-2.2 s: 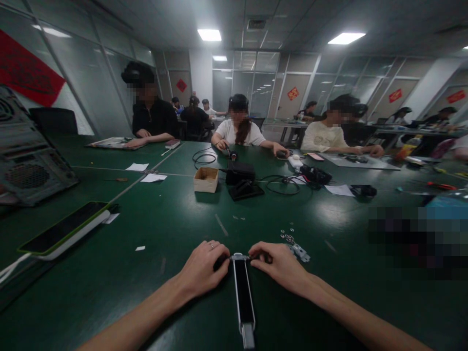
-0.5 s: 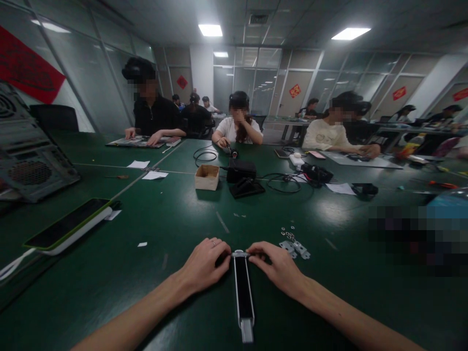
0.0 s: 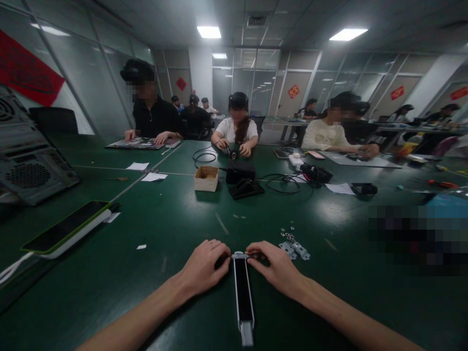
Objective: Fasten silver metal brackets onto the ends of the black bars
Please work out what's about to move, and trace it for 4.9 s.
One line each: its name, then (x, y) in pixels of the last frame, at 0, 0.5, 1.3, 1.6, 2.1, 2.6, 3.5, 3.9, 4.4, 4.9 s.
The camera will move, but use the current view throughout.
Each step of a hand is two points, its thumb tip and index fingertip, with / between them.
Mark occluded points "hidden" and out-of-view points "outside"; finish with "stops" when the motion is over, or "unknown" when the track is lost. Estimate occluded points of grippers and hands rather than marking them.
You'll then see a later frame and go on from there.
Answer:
black bar with silver frame: (243, 292) (243, 293) (242, 294) (242, 291) (241, 287) (239, 276) (239, 277) (242, 276) (243, 284) (243, 292)
left hand: (227, 258)/(230, 260) (228, 259)/(230, 259) (227, 258)/(230, 260) (227, 257)/(230, 259) (226, 257)/(230, 259) (224, 259)/(228, 261) (224, 260)/(229, 260) (229, 266)/(229, 261) (232, 273)/(230, 263) (229, 264)/(230, 261)
right hand: (250, 261)/(246, 253) (251, 261)/(245, 252) (259, 247)/(254, 238) (292, 226)/(290, 226) (294, 235)/(293, 237) (291, 228)/(295, 238) (292, 234)/(290, 238) unknown

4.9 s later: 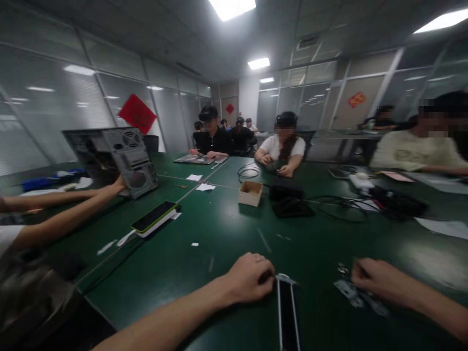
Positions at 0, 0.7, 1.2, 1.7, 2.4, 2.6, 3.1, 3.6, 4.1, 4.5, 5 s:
right hand: (357, 281)/(361, 291) (322, 265)/(314, 264) (305, 282)/(299, 280) (301, 284)/(296, 279) (298, 287)/(292, 276) (299, 286)/(294, 280) (300, 285)/(296, 282) (297, 286)/(293, 280) (298, 285)/(293, 281) (296, 285)/(288, 279) (348, 256)/(344, 257)

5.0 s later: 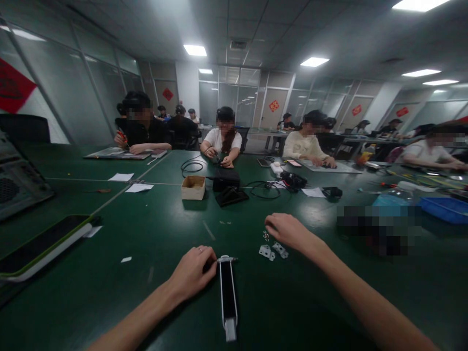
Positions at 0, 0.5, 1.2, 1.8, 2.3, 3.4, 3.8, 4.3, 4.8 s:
small metal washer: hidden hidden hidden (227, 269) (218, 261) stops
left hand: (215, 264)/(215, 267) (215, 263)/(215, 266) (216, 264)/(218, 262) (226, 276)/(228, 269) (215, 265)/(217, 259) (216, 268)/(218, 267) (211, 266)/(213, 267) (214, 263)/(217, 262) (216, 267)/(219, 265)
right hand: (268, 228)/(266, 229) (285, 249)/(281, 248) (281, 245)/(279, 248) (226, 269)/(225, 275) (241, 254)/(236, 257) (241, 262)/(236, 263) stops

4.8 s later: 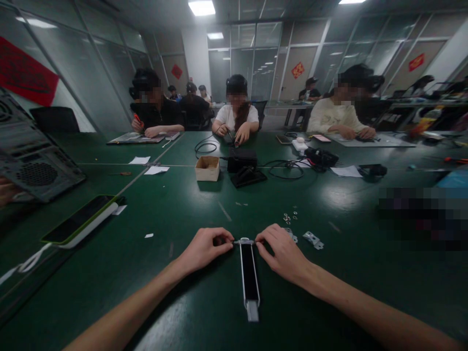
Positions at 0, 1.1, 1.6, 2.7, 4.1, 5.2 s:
left hand: (232, 246)/(235, 244) (234, 240)/(238, 245) (236, 245)/(236, 241) (235, 246)/(236, 244) (236, 243)/(237, 238) (240, 252)/(245, 245)
right hand: (259, 243)/(256, 245) (258, 244)/(255, 244) (258, 244)/(255, 245) (272, 224)/(271, 219) (289, 210)/(289, 214) (244, 245)/(244, 247)

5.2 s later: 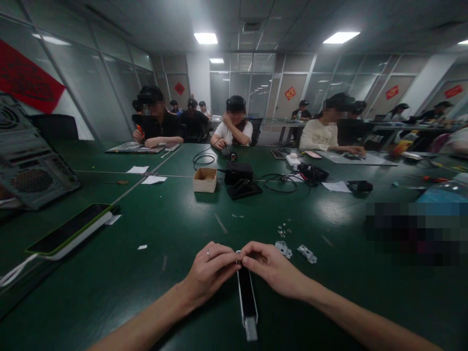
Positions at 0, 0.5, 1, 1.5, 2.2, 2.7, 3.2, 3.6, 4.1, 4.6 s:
small metal washer: (239, 260) (229, 256) (232, 255) hidden hidden hidden hidden hidden hidden hidden
left hand: (236, 265)/(241, 257) (225, 259)/(227, 256) (229, 258)/(231, 257) (228, 258)/(232, 256) (226, 258)/(231, 257) (226, 258)/(230, 255) (227, 258)/(230, 255) (227, 260)/(231, 253) (243, 270)/(244, 265) (237, 262)/(240, 261)
right hand: (240, 258)/(240, 260) (256, 255)/(252, 255) (256, 255)/(252, 256) (269, 230)/(268, 233) (284, 228)/(285, 232) (285, 228)/(286, 230) (287, 227)/(287, 232) (285, 226)/(287, 228) (241, 269)/(241, 276) (246, 262)/(243, 265)

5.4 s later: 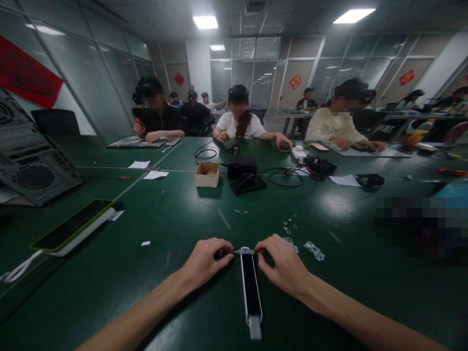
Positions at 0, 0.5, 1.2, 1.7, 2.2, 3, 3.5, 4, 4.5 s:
small metal washer: hidden hidden hidden hidden hidden hidden hidden (296, 241) (252, 257)
left hand: (230, 256)/(234, 252) (234, 258)/(237, 253) (234, 256)/(236, 254) (233, 255)/(235, 254) (233, 255)/(237, 250) (234, 258)/(235, 248) (235, 259)/(235, 247) (234, 258)/(234, 247) (241, 266)/(243, 260)
right hand: (261, 253)/(256, 253) (260, 254)/(256, 254) (261, 252)/(257, 252) (296, 223)/(295, 224) (293, 232)/(293, 234) (300, 232)/(301, 235) (301, 232)/(299, 236) (300, 241)/(304, 246) (254, 259)/(256, 257)

